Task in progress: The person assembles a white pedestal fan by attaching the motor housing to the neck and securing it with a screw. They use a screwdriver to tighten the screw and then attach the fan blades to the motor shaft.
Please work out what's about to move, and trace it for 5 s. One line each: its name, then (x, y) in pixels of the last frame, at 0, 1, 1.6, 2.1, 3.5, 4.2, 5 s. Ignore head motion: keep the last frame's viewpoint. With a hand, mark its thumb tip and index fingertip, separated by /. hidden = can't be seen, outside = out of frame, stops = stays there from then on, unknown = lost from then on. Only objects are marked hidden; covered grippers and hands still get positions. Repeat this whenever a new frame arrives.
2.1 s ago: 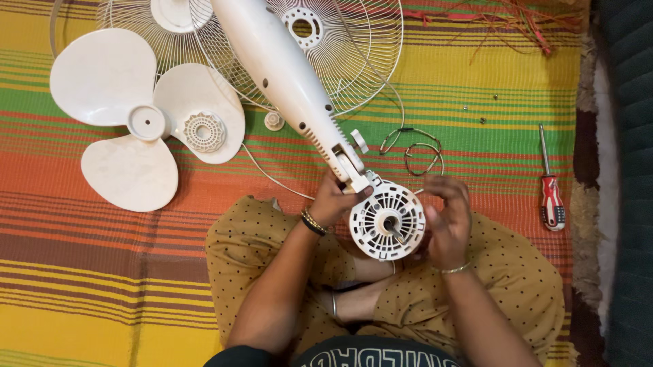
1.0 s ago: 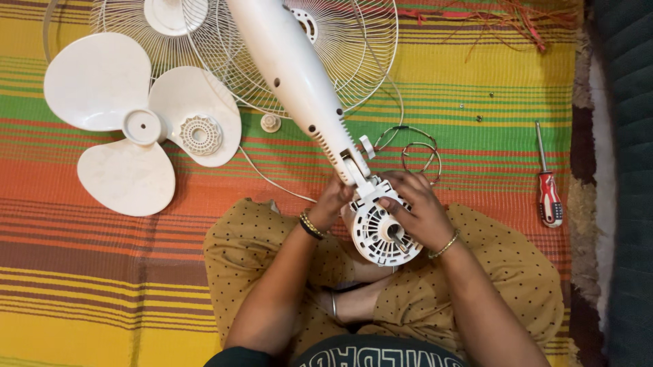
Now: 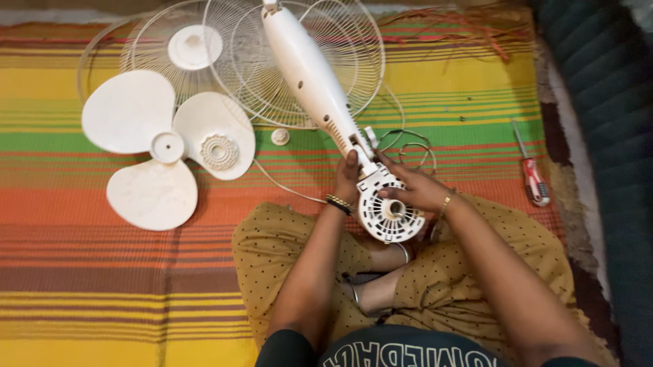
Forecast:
white fan body with motor housing: (340, 127) (331, 103) (341, 128) (422, 130) (358, 97) stops
left hand: (350, 155)/(365, 147) (365, 171)/(365, 141) (383, 179)/(370, 159) (418, 185)/(412, 151) (377, 157)/(370, 135) (383, 158)/(368, 135) (364, 124)/(359, 112)
right hand: (383, 197)/(381, 152) (372, 177)/(364, 163) (378, 186)/(381, 163) (432, 198)/(443, 170) (400, 146)/(390, 146) (412, 136)/(382, 135) (375, 173)/(380, 142)

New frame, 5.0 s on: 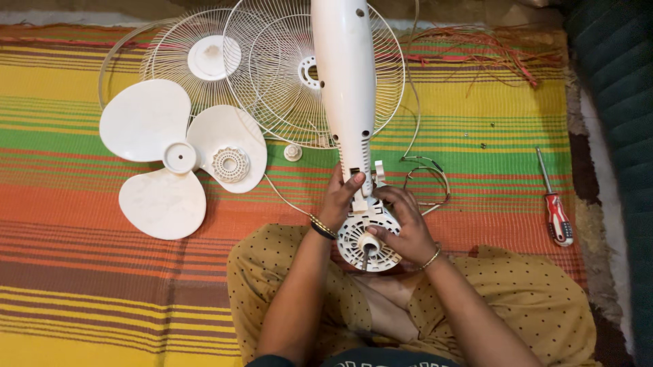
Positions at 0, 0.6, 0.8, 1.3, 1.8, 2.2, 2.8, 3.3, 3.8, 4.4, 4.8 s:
white fan body with motor housing: (352, 143) (338, 140) (337, 136) (359, 146) (366, 148) (377, 142) (368, 145) (362, 152) (376, 153) (383, 158) (375, 151)
left hand: (360, 173)/(358, 155) (351, 169)/(350, 152) (347, 162)/(353, 155) (361, 169)/(367, 158) (368, 175)/(372, 168) (361, 215)/(348, 198) (375, 258)/(328, 213) (379, 241)/(323, 211) (370, 233)/(336, 213) (376, 237)/(336, 216) (368, 235)/(340, 218)
right hand: (368, 229)/(375, 195) (381, 222)/(392, 203) (389, 219)/(394, 207) (376, 223)/(380, 191) (365, 237)/(380, 205) (373, 222)/(385, 198) (400, 226)/(376, 202) (376, 217)/(364, 211) (370, 222)/(367, 216) (381, 225)/(371, 219) (377, 218)/(370, 210)

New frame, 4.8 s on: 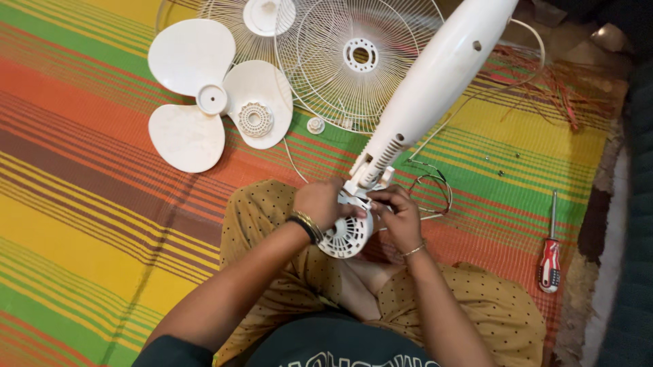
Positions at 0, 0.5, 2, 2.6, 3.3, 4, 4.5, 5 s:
white fan body with motor housing: (394, 137) (396, 130) (377, 125) (381, 122) (382, 122) (385, 126) (371, 124) (370, 122)
left hand: (360, 217)/(339, 193) (365, 211)/(361, 190) (332, 161)/(364, 154) (327, 166)/(359, 159) (329, 165)/(352, 147) (361, 188)/(367, 154) (358, 216)/(358, 156) (356, 222)/(372, 193)
right hand: (375, 204)/(370, 194) (396, 193)/(395, 181) (352, 225)/(390, 176) (347, 220)/(378, 182) (351, 224)/(380, 184) (372, 234)/(392, 190) (376, 227)/(408, 188) (360, 233)/(386, 208)

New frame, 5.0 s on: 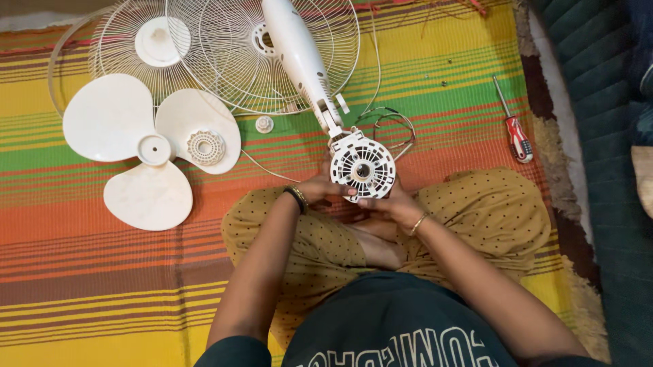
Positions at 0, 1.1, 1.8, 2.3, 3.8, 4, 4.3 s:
white fan body with motor housing: (320, 100) (318, 96) (320, 99) (321, 109) (286, 120) (295, 123) (303, 122)
left hand: (356, 194)/(355, 162) (359, 194)/(342, 151) (343, 144)/(331, 116) (341, 140)/(342, 133) (293, 153)/(323, 138) (309, 151)/(328, 139) (313, 150)/(328, 139)
right hand: (364, 200)/(374, 168) (391, 153)/(380, 152) (386, 161)/(385, 159) (350, 177)/(353, 148) (388, 183)/(384, 177) (390, 173)/(379, 161) (356, 186)/(348, 154)

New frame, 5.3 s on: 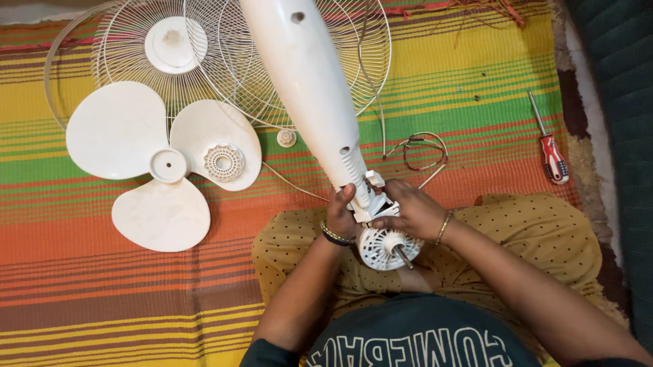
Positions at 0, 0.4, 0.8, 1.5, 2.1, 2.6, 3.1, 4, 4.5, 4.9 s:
white fan body with motor housing: (339, 155) (345, 149) (342, 146) (347, 146) (346, 146) (358, 138) (370, 131) (364, 134) stops
left hand: (348, 187)/(362, 173) (357, 173)/(374, 166) (353, 168)/(370, 162) (358, 168)/(375, 163) (358, 174)/(374, 169) (387, 189)/(374, 167) (369, 203)/(381, 170) (380, 190)/(379, 163) (375, 181)/(372, 166) (370, 178)/(363, 168)
right hand: (375, 227)/(381, 193) (377, 221)/(385, 184) (386, 230)/(388, 206) (391, 217)/(401, 181) (386, 223)/(394, 200) (402, 196)/(396, 194) (402, 196)/(404, 199) (418, 177)/(403, 182) (411, 178)/(407, 179) (411, 187)/(402, 177)

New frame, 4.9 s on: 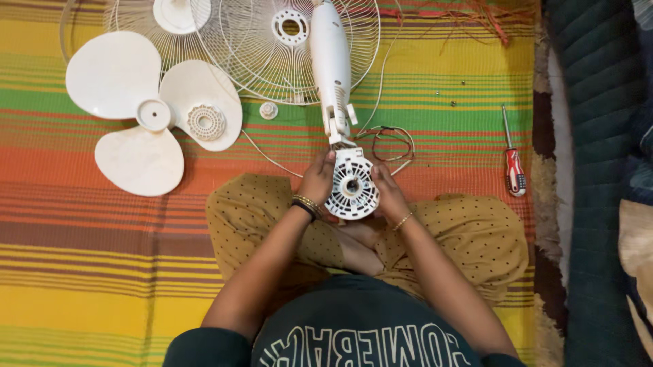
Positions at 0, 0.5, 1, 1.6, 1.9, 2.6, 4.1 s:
white fan body with motor housing: (336, 109) (336, 102) (338, 102) (341, 100) stops
left hand: (333, 151)/(331, 145) (333, 153)/(331, 150) (335, 156)/(334, 150) (340, 165)/(336, 156) (333, 150)/(339, 156) stops
right hand: (370, 168)/(367, 162) (365, 207)/(371, 160) (374, 164)/(369, 149) (362, 149)/(364, 152) (366, 147)/(366, 148) (379, 141)/(358, 151) (360, 144)/(354, 139)

